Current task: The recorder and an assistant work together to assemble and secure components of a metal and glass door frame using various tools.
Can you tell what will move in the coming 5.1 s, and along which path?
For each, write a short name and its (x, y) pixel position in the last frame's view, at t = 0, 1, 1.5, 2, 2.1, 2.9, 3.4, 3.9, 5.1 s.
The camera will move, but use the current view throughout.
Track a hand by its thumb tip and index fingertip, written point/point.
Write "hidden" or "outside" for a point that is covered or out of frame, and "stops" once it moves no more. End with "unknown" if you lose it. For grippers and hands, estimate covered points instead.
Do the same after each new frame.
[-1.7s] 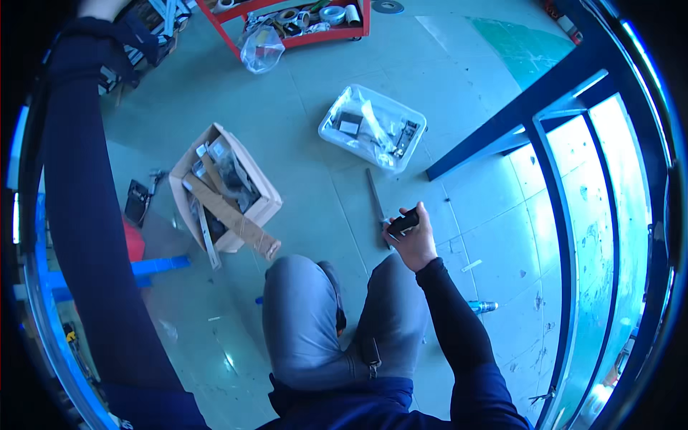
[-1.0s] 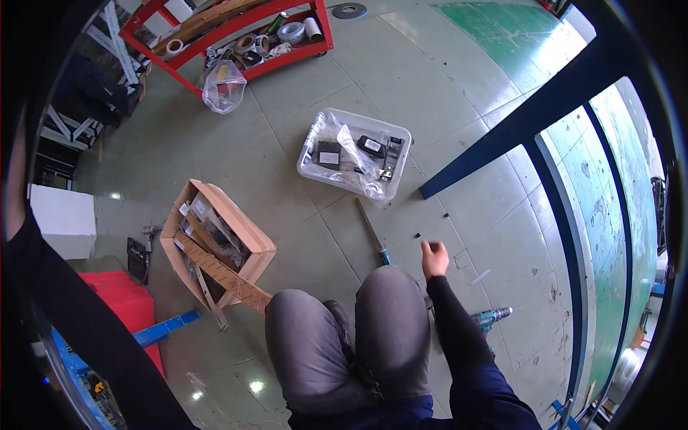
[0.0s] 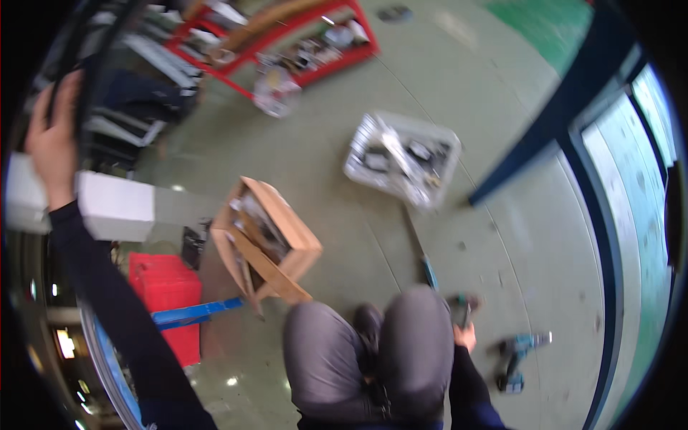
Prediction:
mallet with green and yellow head: (462, 304) (417, 189) (410, 195) (402, 149) outside hidden hidden (469, 27) hidden
red-handled chisel: (449, 317) (415, 253) (422, 269) (417, 312) (372, 312) (91, 52) (95, 46) (343, 160) (155, 22)
right hand: (459, 330)/(469, 328) (411, 246)/(407, 247) (416, 268)/(410, 259) (404, 355)/(375, 305) (347, 392)/(301, 291) unknown

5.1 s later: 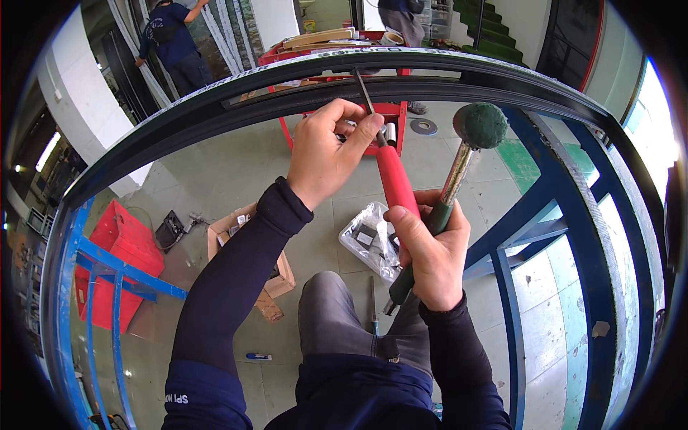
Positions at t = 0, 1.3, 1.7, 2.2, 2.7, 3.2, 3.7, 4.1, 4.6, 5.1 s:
mallet with green and yellow head: (478, 127) (422, 366) (408, 315) (403, 307) (400, 316) (422, 386) (452, 251) (462, 235) (471, 224) (469, 230)
red-handled chisel: (387, 156) (385, 164) (383, 168) (376, 165) (377, 162) (380, 161) (389, 176) (390, 150) (386, 148) (385, 147)
left hand: (384, 119)/(363, 123) (402, 155)/(399, 148) (398, 160)/(395, 158) (395, 160)/(393, 152) (388, 150)/(389, 149) (393, 150)/(394, 151) (402, 170)/(405, 166) (367, 157)/(352, 40) (365, 116)/(360, 44) (372, 107)/(355, 46)
right hand: (393, 211)/(407, 204) (383, 334)/(399, 321) (375, 316)/(396, 300) (375, 312)/(397, 298) (376, 307)/(395, 301) (394, 340)/(400, 333) (370, 282)/(390, 229) (381, 245)/(405, 198) (387, 232)/(412, 183) (383, 233)/(410, 185)

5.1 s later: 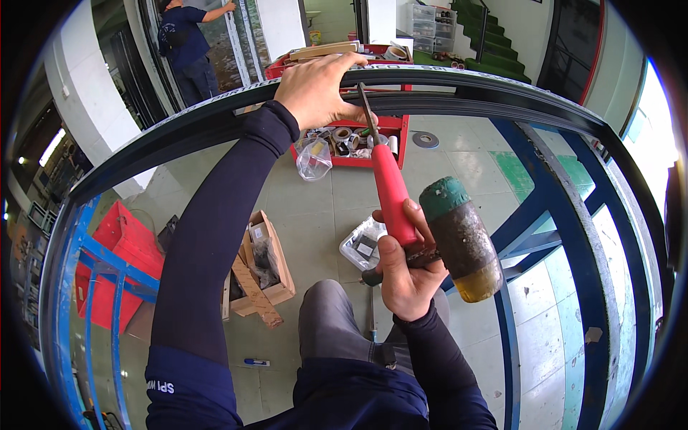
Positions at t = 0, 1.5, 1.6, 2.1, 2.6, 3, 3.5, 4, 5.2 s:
mallet with green and yellow head: (460, 239) (460, 232) (463, 230) (460, 227) (470, 217) (455, 220) (457, 218) (454, 222) (463, 213)
left hand: (373, 123)/(359, 64) (377, 70)/(353, 90) (379, 67)/(359, 79) (267, 8)/outside (301, 64)/(285, 74) (302, 70)/(270, 104) (304, 78)/(277, 83) (369, 152)/(401, 166) (363, 147)/(382, 159)
right hand: (381, 241)/(406, 196) (382, 242)/(409, 199) (387, 242)/(412, 199) (383, 244)/(407, 197) (394, 237)/(417, 192) (380, 243)/(402, 194) (378, 243)/(401, 192) (377, 245)/(398, 197) (393, 236)/(413, 191)

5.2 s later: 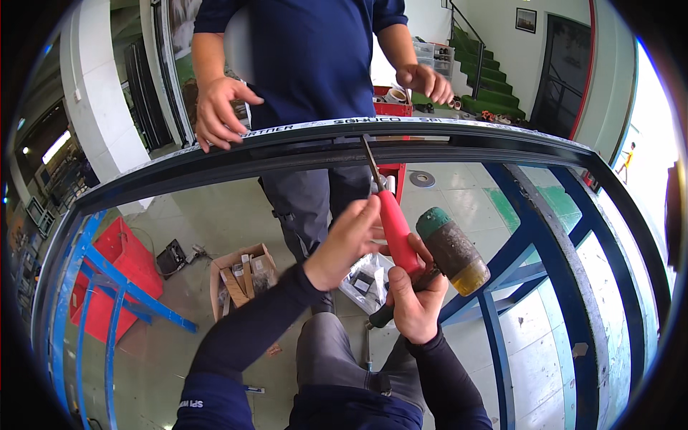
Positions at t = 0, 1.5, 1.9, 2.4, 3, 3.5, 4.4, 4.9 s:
mallet with green and yellow head: (453, 252) (446, 361) (450, 415) (413, 362) (414, 359) (413, 371) (409, 315) (398, 346)
red-handled chisel: (389, 204) (390, 217) (394, 217) (390, 230) (380, 222) (376, 227) (376, 216) (377, 220)
left hand: (369, 195)/(385, 204) (389, 187)/(398, 205) (385, 184)/(396, 204) (395, 203)/(401, 219) (382, 191)/(391, 209) (379, 197)/(388, 216) (375, 184)/(388, 205) (378, 190)/(388, 209)
right hand: (392, 272)/(411, 234) (407, 348)/(407, 341) (383, 343)/(393, 339) (376, 355)/(383, 354) (373, 350)/(385, 335) (373, 357)/(379, 348) (379, 311)/(383, 304) (356, 346)/(370, 334)

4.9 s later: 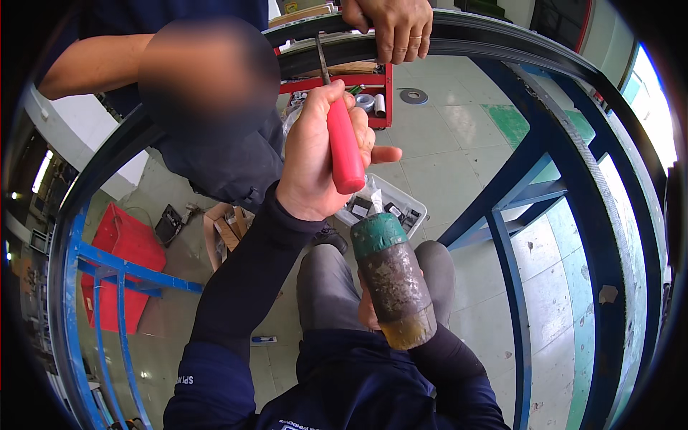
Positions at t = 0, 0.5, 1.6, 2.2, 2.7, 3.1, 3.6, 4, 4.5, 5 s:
mallet with green and yellow head: (392, 281) (386, 253) (432, 257) (444, 383) (414, 292) (411, 292) (408, 261) (450, 333) (416, 290) (494, 374)
red-handled chisel: (339, 118) (336, 119) (337, 117) (342, 117) (348, 118) (351, 114) (351, 113) (344, 113) (346, 107) (362, 99)
left hand: (333, 80)/(351, 104) (331, 80)/(348, 109) (333, 75)/(354, 97) (338, 71)/(359, 95) (341, 79)/(363, 101) (341, 75)/(362, 97) (343, 74)/(364, 95) (342, 73)/(363, 98) (330, 70)/(355, 92) (345, 55)/(372, 84)
right hand: (342, 285)/(356, 267) (341, 265)/(354, 248) (395, 260)/(393, 263) (363, 276)/(381, 266) (380, 272)/(375, 271) (360, 275)/(372, 261) (370, 250)/(370, 254) (373, 295)/(386, 286) (369, 259)/(378, 269) (408, 286)/(410, 282)

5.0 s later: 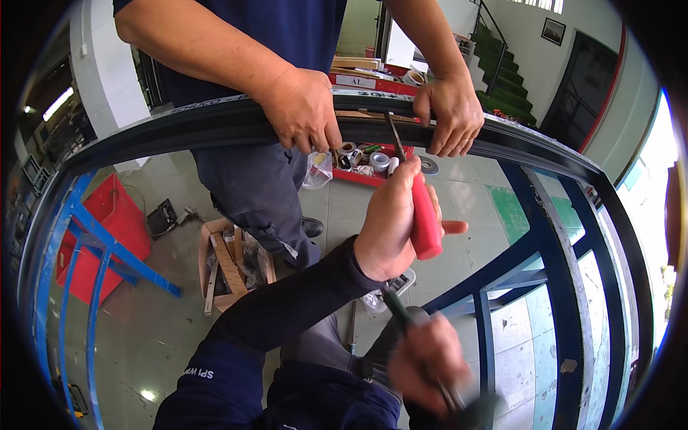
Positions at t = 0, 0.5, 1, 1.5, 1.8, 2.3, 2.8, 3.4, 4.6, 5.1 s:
mallet with green and yellow head: (473, 413) (427, 318) (405, 337) (397, 320) (404, 371) (386, 372) (388, 293) (378, 297) (441, 297) (470, 288)
red-handled chisel: (417, 190) (393, 189) (397, 193) (395, 195) (399, 196) (392, 193) (377, 186) (383, 186) (413, 201) (433, 200)
left hand: (415, 150)/(428, 180) (393, 158)/(406, 183) (398, 160)/(410, 186) (395, 161)/(409, 184) (398, 160)/(409, 187) (391, 159)/(407, 185) (380, 157)/(393, 185) (384, 157)/(399, 182) (410, 167)/(422, 193) (435, 177)/(442, 193)
right hand: (418, 341)/(415, 339) (413, 331)/(395, 320) (386, 323)/(381, 328) (360, 313)/(378, 301) (362, 319)/(378, 310) (357, 338)/(375, 336) (362, 314)/(378, 304) (358, 321)/(377, 316) (423, 312)/(402, 310) (458, 302)/(430, 299)

